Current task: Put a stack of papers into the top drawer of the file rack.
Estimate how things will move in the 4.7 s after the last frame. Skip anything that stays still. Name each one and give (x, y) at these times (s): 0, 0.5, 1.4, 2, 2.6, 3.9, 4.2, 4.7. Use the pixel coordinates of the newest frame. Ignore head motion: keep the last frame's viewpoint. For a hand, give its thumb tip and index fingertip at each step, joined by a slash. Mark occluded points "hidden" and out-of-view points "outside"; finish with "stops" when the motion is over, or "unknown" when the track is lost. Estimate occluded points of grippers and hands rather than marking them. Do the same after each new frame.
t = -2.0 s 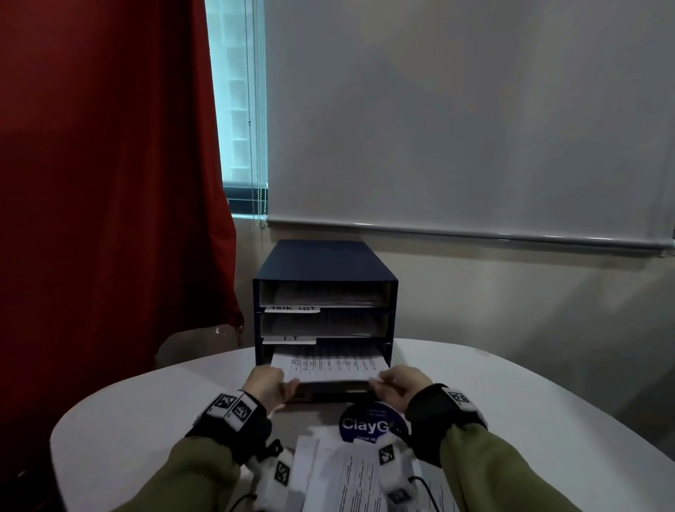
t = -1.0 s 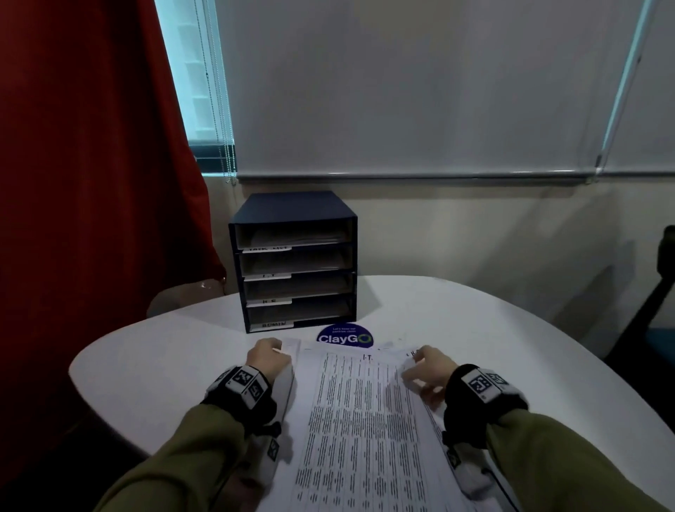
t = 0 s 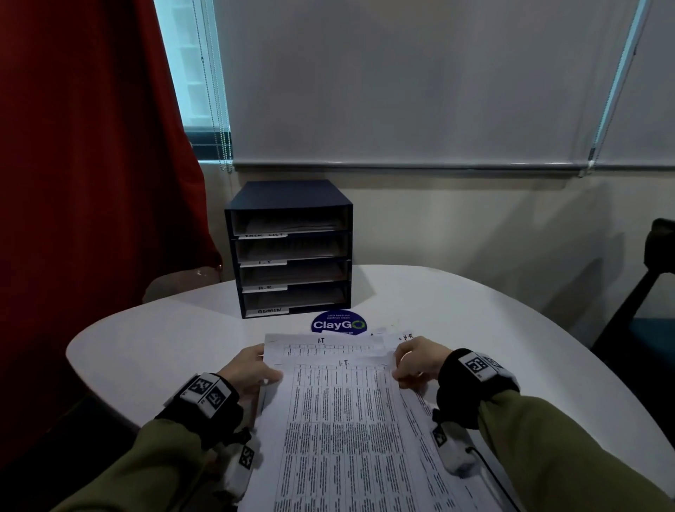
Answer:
stack of printed papers marked I.T.: (343, 431) (353, 445) (334, 302) (343, 272) (349, 271) (288, 247) (289, 235) (290, 246)
left hand: (277, 380)/(285, 360) (278, 367)/(280, 341) (232, 167)/(236, 165) (290, 221)/(272, 189) (303, 242)/(282, 215) (250, 287)/(251, 276) (259, 256)/(262, 254) (300, 336)/(303, 329)
right hand: (399, 379)/(399, 371) (407, 389)/(406, 381) (400, 244)/(400, 242) (402, 224)/(399, 223) (402, 272)/(395, 264) (339, 276)/(339, 277) (335, 256)/(333, 254) (382, 342)/(379, 339)

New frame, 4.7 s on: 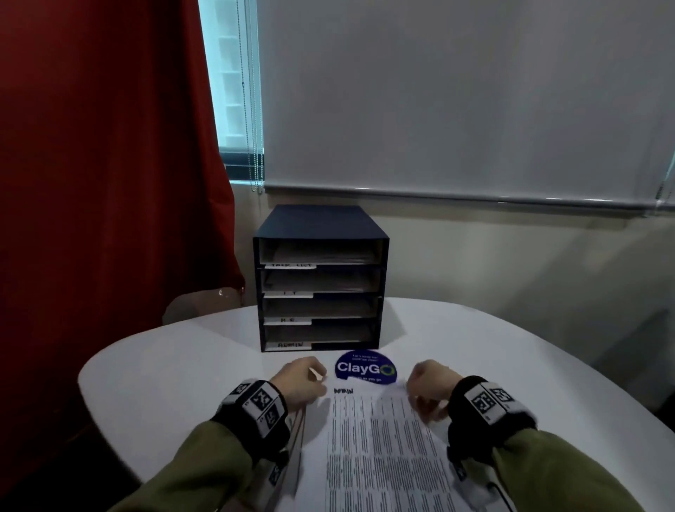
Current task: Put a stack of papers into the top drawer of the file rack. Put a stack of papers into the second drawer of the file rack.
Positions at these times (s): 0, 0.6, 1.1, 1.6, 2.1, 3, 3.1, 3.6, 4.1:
stack of printed papers marked Admin: (380, 454) (397, 502) outside (425, 511) (415, 361) (343, 405) (334, 395) (326, 357) (325, 336)
left hand: (323, 384)/(327, 375) (334, 398)/(337, 401) (337, 403)/(343, 394) (358, 394)/(354, 394) (342, 301)/(356, 296) (275, 403)/(281, 404) (271, 397)/(277, 399) (271, 374)/(273, 362) (290, 340)/(299, 338)
right hand: (416, 399)/(414, 395) (441, 421)/(442, 401) (476, 469)/(461, 454) (466, 417)/(471, 418) (489, 282)/(507, 264) (415, 414)/(414, 409) (403, 409)/(403, 402) (364, 346)/(367, 344) (369, 338)/(368, 333)

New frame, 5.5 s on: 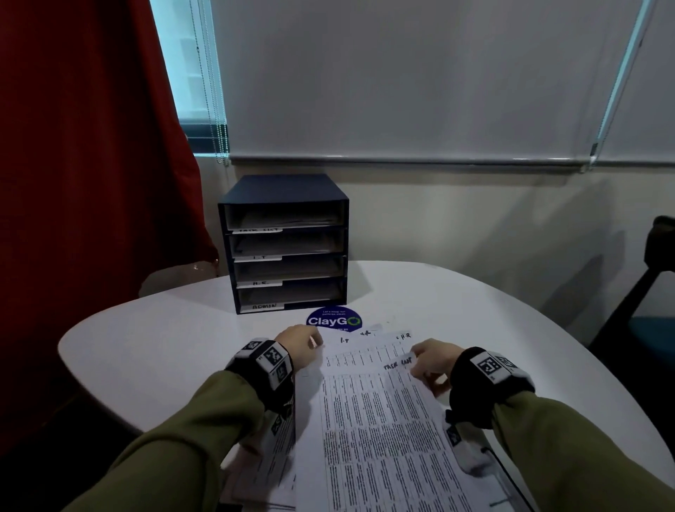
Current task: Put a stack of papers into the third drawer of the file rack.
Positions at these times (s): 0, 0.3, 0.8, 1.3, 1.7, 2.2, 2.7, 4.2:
stack of printed papers marked Task List: (382, 435) (391, 422) (385, 442) (380, 438) (348, 431) (360, 441) (362, 441) (284, 435)
loose pile of printed papers: (272, 454) (272, 454) (296, 419) (290, 420) (312, 354) (308, 356) (309, 357) (376, 415)
left hand: (311, 346)/(320, 342) (315, 353)/(320, 350) (302, 343)/(320, 331) (302, 327)/(305, 330) (286, 340)/(284, 338) (262, 366)/(272, 349) (274, 368)/(277, 338) (210, 386)/(217, 357)
right hand: (422, 376)/(412, 368) (425, 360)/(422, 353) (433, 388)/(437, 376) (429, 379)/(435, 367) (393, 370)/(401, 359) (401, 379)/(400, 376) (384, 378)/(394, 373) (427, 366)/(424, 335)

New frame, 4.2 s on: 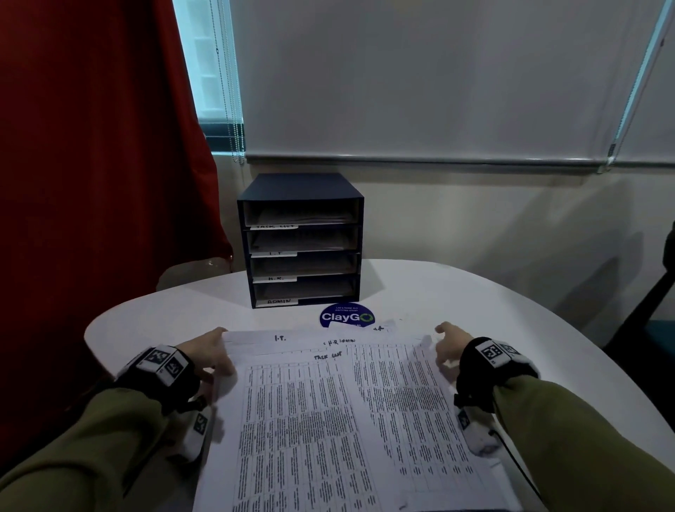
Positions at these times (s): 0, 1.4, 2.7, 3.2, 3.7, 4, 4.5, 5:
stack of printed papers marked Task List: (295, 428) (315, 438) (322, 428) (439, 289) (390, 321) (355, 321) (352, 289) (339, 280)
loose pile of printed papers: (390, 406) (410, 409) (400, 430) (400, 430) (339, 346) stops
left hand: (228, 376)/(235, 348) (267, 375)/(269, 366) (269, 362)/(272, 350) (297, 377)/(293, 349) (293, 251)/(296, 248) (293, 216)/(302, 221) (307, 266)/(287, 240) (294, 310)/(293, 302)
right hand: (439, 362)/(436, 333) (424, 350)/(420, 334) (433, 330)/(428, 321) (496, 224)/(498, 222) (458, 215)/(461, 210) (418, 244)/(423, 242) (385, 266)/(395, 257) (384, 317)/(379, 303)

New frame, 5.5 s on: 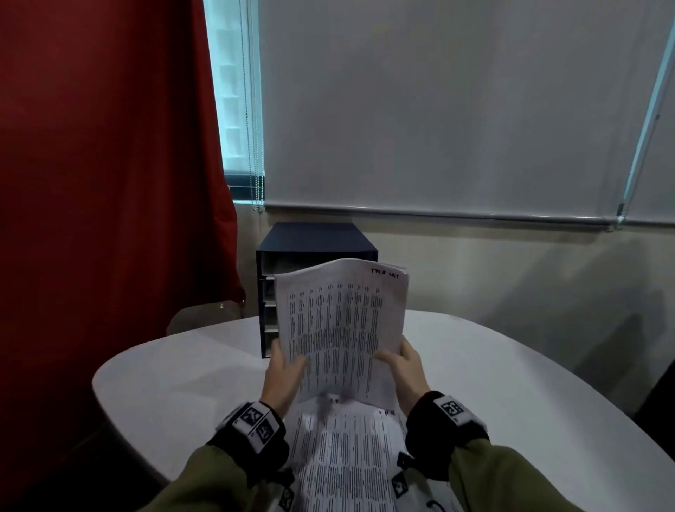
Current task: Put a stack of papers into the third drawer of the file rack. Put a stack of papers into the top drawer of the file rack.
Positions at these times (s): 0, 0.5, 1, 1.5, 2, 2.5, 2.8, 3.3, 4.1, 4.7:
stack of printed papers marked Task List: (341, 333) (322, 330) (325, 293) (323, 269) stops
stack of printed papers (H.R.): (344, 462) (344, 462) (344, 462) (344, 462) (344, 462) (342, 501) outside (361, 495) (364, 494) outside
loose pile of printed papers: (351, 404) (351, 404) (351, 404) (351, 404) (351, 404) (351, 404) (351, 404) (358, 399) (358, 396) (340, 413)
left hand: (306, 352)/(280, 330) (276, 352)/(276, 338) (276, 319)/(280, 316) (288, 270)/(289, 265) (290, 373)/(288, 366) (283, 425)/(282, 404) (291, 436)/(286, 422) (297, 426)/(291, 394) (301, 396)/(308, 378) (255, 442)/(249, 433)
right hand: (378, 357)/(378, 337) (384, 361)/(373, 356) (371, 308)/(370, 306) (363, 274)/(357, 269) (398, 391)/(400, 398) (397, 439)/(400, 435) (392, 436)/(397, 426) (410, 434)/(408, 422) (411, 438)/(411, 428) (425, 415)/(422, 407)

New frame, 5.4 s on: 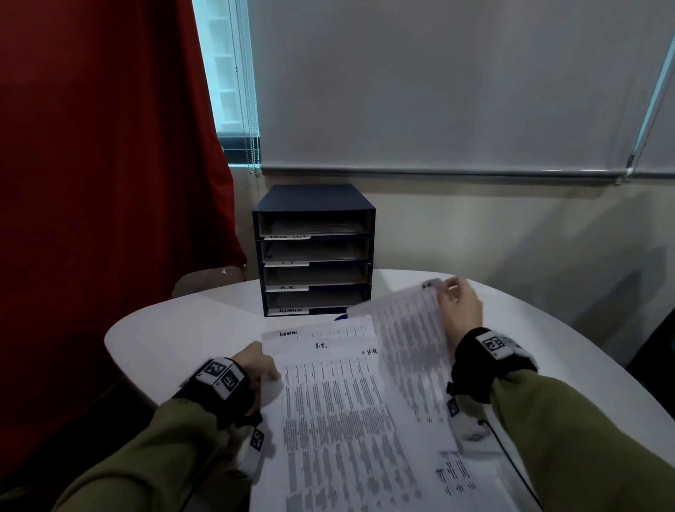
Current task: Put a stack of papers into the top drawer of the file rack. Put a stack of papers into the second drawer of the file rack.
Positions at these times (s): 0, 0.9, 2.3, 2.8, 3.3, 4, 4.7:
stack of printed papers (H.R.): (369, 396) (390, 369) (355, 315) (318, 301) (321, 273) stops
loose pile of printed papers: (322, 346) (330, 374) (330, 374) (330, 374) (330, 374) (342, 406) (332, 419)
left hand: (276, 381)/(266, 361) (321, 283)/(317, 280) (301, 333)/(313, 319) (276, 316)/(280, 318) (286, 285)/(284, 278) (288, 352)/(295, 340) (260, 378)/(263, 366)
right hand: (439, 283)/(442, 290) (437, 284)/(443, 284) (411, 331)/(401, 326) (363, 310)/(361, 303) (361, 290)/(361, 283) (414, 361)/(408, 364) (410, 346)/(405, 345)

